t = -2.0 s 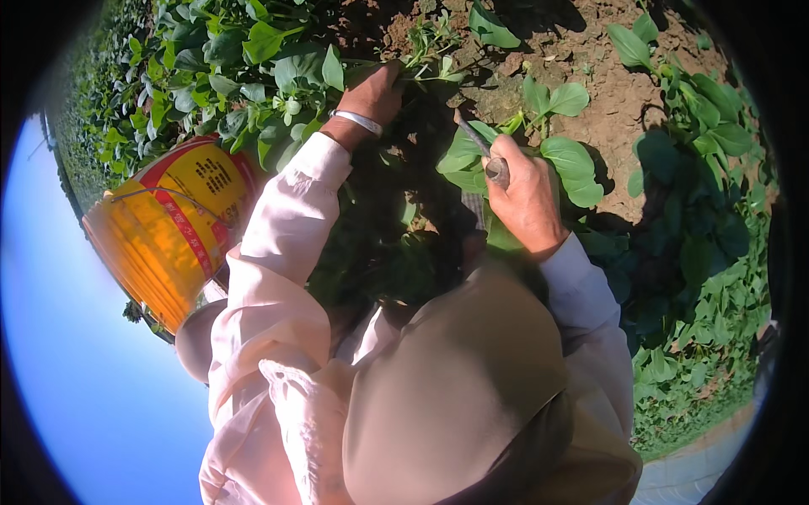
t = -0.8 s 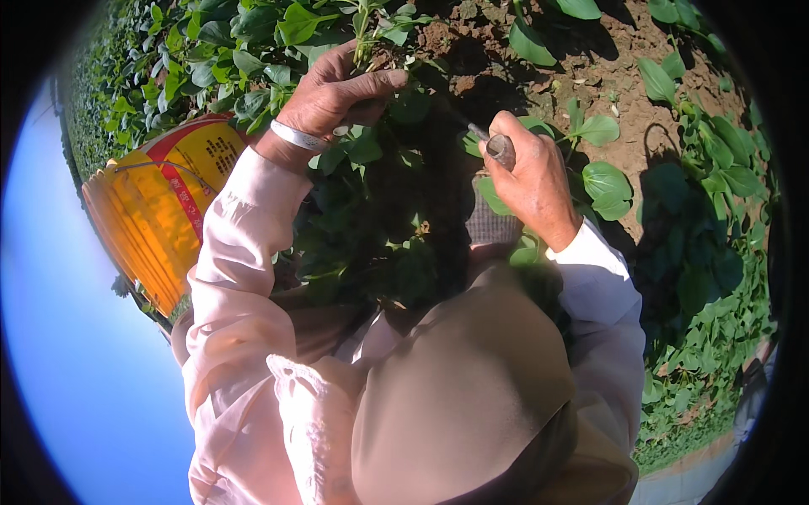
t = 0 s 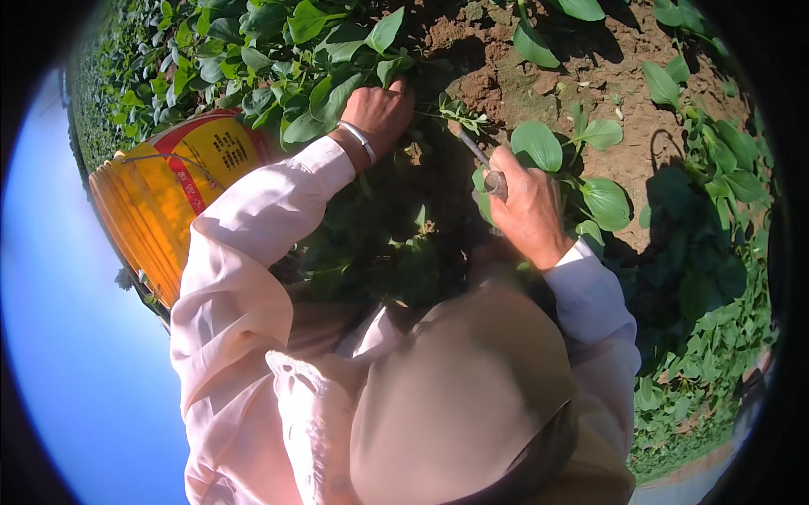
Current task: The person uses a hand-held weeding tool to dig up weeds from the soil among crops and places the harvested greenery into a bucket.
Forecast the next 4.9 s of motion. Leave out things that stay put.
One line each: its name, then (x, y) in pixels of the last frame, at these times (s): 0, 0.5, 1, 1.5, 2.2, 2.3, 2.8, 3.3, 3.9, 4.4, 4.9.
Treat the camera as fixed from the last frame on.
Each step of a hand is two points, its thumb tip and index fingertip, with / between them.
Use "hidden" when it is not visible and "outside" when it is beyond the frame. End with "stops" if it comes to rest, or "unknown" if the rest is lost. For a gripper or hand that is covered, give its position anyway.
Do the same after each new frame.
metal weeding tool with wooden handle: (478, 153) (478, 150) (481, 139) (442, 102) (445, 94) (428, 96) (394, 82) (394, 70) (410, 63) (397, 81) (352, 69)
bunch of leafy weeds: (445, 114) (445, 137) (448, 166) (406, 70) (334, 61) (332, 62) (366, 61) (343, 85) (298, 97) (115, 219) (118, 253)
left hand: (393, 108)/(395, 103) (397, 140)/(416, 124) (402, 174)/(430, 154) (359, 75)/(357, 74) (319, 83)/(324, 73) (320, 84)/(321, 73) (353, 81)/(339, 73) (346, 102)/(341, 101) (315, 112)/(313, 107) (146, 219)/(126, 197) (117, 271)/(101, 255)
right hand: (493, 183)/(498, 169) (486, 177)/(493, 164) (484, 151)/(487, 133) (449, 114)/(455, 102) (459, 106)/(474, 103) (445, 108)/(458, 103) (398, 88)/(413, 81) (417, 64)/(403, 55) (436, 68)/(451, 62) (414, 85)/(432, 79) (371, 76)/(388, 71)

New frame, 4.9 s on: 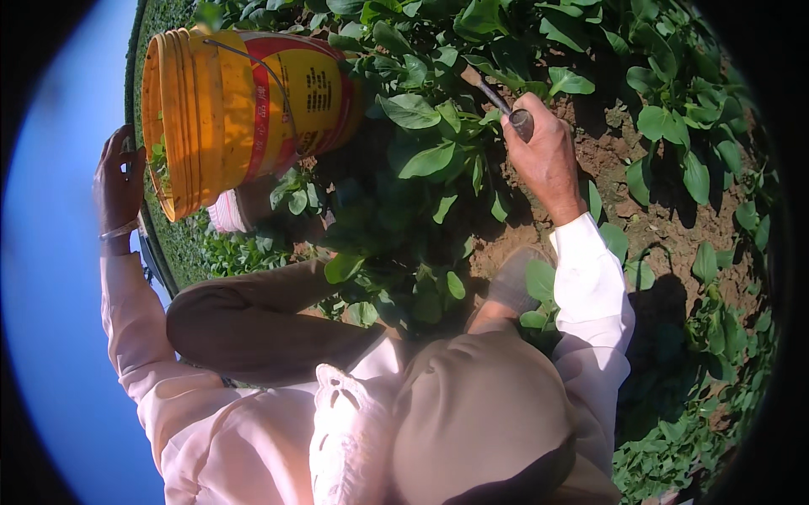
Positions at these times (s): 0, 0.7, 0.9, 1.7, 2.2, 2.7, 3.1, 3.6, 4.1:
metal weeding tool with wooden handle: (496, 98) (479, 94) (462, 86) (468, 98) (503, 101) (491, 70) (510, 90) (494, 112) (573, 117)
bunch of small-leaved weeds: hidden hidden hidden hidden hidden hidden (384, 64) (350, 46) (448, 132)
left hand: (140, 149)/(130, 124) (418, 101)/(421, 88) (429, 81)/(420, 71) (417, 68)/(419, 62) (425, 69)/(425, 60) (432, 57)/(429, 52) (400, 85)/(404, 65) (373, 42)/(375, 37) (452, 144)/(444, 126)
right hand: (508, 117)/(524, 123) (493, 113)/(499, 100) (476, 104)/(479, 91) (480, 120)/(488, 112) (508, 121)/(521, 126) (497, 82)/(510, 83) (517, 105)/(533, 107) (491, 113)/(505, 109) (583, 150)/(591, 173)

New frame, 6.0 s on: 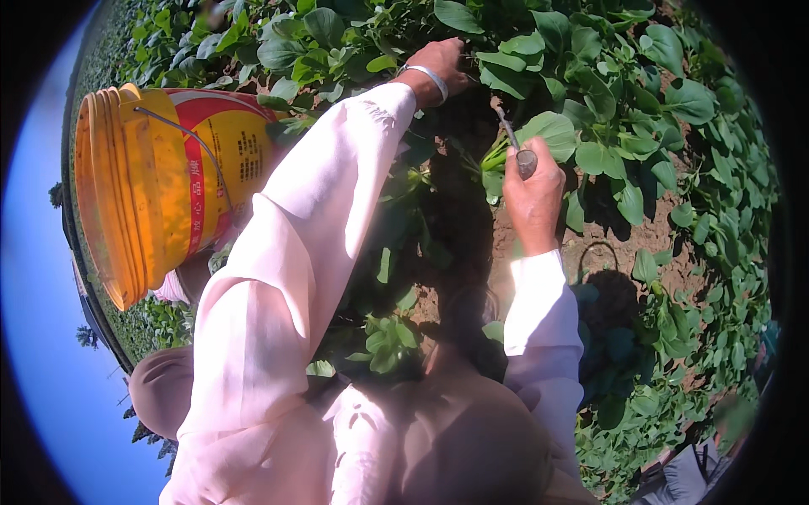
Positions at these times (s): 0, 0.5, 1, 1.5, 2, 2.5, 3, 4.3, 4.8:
metal weeding tool with wooden handle: (511, 131) (525, 140) (499, 109) (509, 120) (497, 110) (523, 142) (523, 144) (477, 112) (449, 82)
bunch of small-leaved weeds: (465, 53) (443, 39) (418, 37) (397, 35) (397, 23) (451, 34) (446, 35) (383, 28) (392, 16)
left hand: (468, 74)/(460, 59) (439, 69)/(434, 64) (429, 44)/(430, 49) (405, 54)/(403, 57) (428, 38)/(421, 38) (481, 70)/(473, 56) (486, 69)/(471, 59) (404, 51)/(401, 52) (423, 51)/(397, 47)
right hand: (517, 157)/(529, 166) (515, 138)/(529, 151) (497, 120)/(510, 131) (491, 122)/(502, 126) (501, 123)/(516, 133) (523, 157)/(538, 172) (521, 155)/(533, 168) (488, 135)/(501, 139) (442, 86)/(457, 89)

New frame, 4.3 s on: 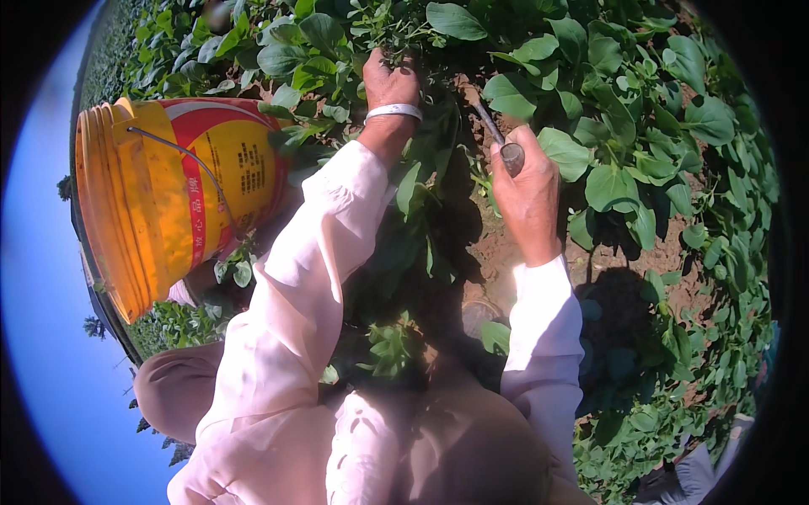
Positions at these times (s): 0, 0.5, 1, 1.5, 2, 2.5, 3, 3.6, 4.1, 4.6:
metal weeding tool with wooden handle: (492, 126) (463, 92) (477, 114) (482, 122) (466, 106) (442, 111) (437, 98) (479, 76) (474, 60) (457, 44)
bunch of small-leaved weeds: (394, 30) (403, 17) (296, 42) (379, 40) (413, 58) (408, 54) (366, 31) (356, 33) outside (384, 0)
left hand: (416, 56)/(412, 56) (437, 55)/(409, 49) (325, 48)/(327, 50) (385, 70)/(381, 60) (406, 87)/(394, 84) (414, 84)/(408, 82) (389, 70)/(373, 68) (382, 62)/(379, 64) (422, 18)/(406, 20) (414, 21)/(386, 26)
right hand: (502, 151)/(515, 156) (456, 96)/(471, 100) (491, 138)/(506, 144) (501, 144)/(519, 145) (489, 130)/(494, 116) (463, 129)/(472, 125) (461, 119)/(474, 115) (488, 97)/(497, 103) (457, 63)/(469, 64) (452, 53)/(470, 67)

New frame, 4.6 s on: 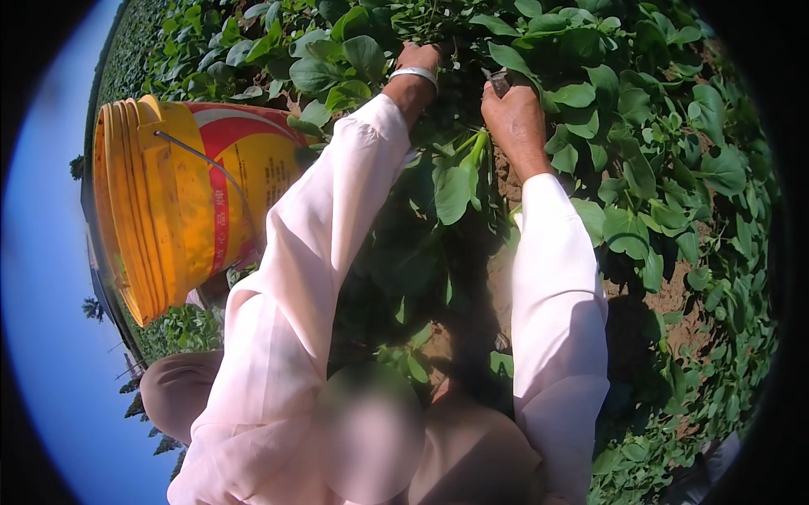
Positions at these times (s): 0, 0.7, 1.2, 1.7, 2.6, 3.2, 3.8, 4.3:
metal weeding tool with wooden handle: (494, 78) (518, 122) (515, 109) (476, 138) (511, 215) (506, 183) (452, 156) (440, 135)
bunch of small-leaved weeds: (423, 23) (387, 20) (66, 108) hidden hidden hidden hidden hidden
left hand: (452, 48)/(422, 49) (406, 40)/(400, 42) unknown
right hand: (489, 87)/(503, 102) (510, 125)/(522, 131) (509, 116)/(531, 125) (490, 162)/(502, 161) (524, 241)/(539, 248) (515, 220)/(530, 226) (462, 183)/(473, 169) (456, 156)/(465, 151)

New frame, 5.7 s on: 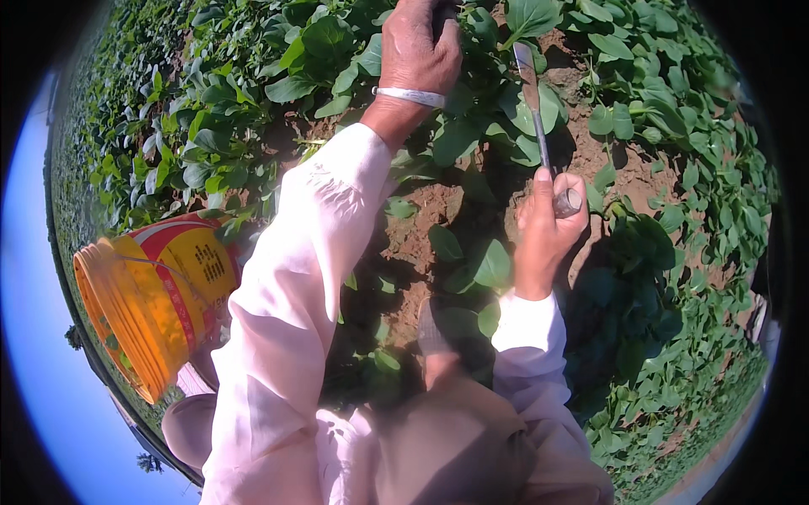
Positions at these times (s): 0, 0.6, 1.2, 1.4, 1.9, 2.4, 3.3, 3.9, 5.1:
metal weeding tool with wooden handle: (541, 136) (545, 124) (547, 128) (393, 211) (419, 80) (421, 84) outside (558, 48) (491, 87)
yellow bucket with red label: (159, 298) (159, 298) (159, 298) (165, 304) (162, 302) (160, 337) (126, 262) (86, 152) (86, 152)
thin weed sprig: (445, 10) (434, 47) (111, 340) hidden hidden hidden hidden hidden hidden
left hand: (448, 27)/(457, 13) (420, 78)/(436, 59) (97, 326)/(89, 308) (117, 329)/(114, 310) (137, 340)/(133, 324) (145, 339)/(143, 325) (152, 340)/(152, 334) (92, 306)/(75, 280) (408, 75)/(417, 60)
right hand: (544, 169)/(552, 198) (549, 133)/(561, 150) (545, 162)/(560, 184) (436, 226)/(454, 229) (432, 94)/(455, 98) (426, 98)/(434, 89) (470, 18)/(498, 23) (560, 59)/(572, 69) (501, 103)/(510, 97)

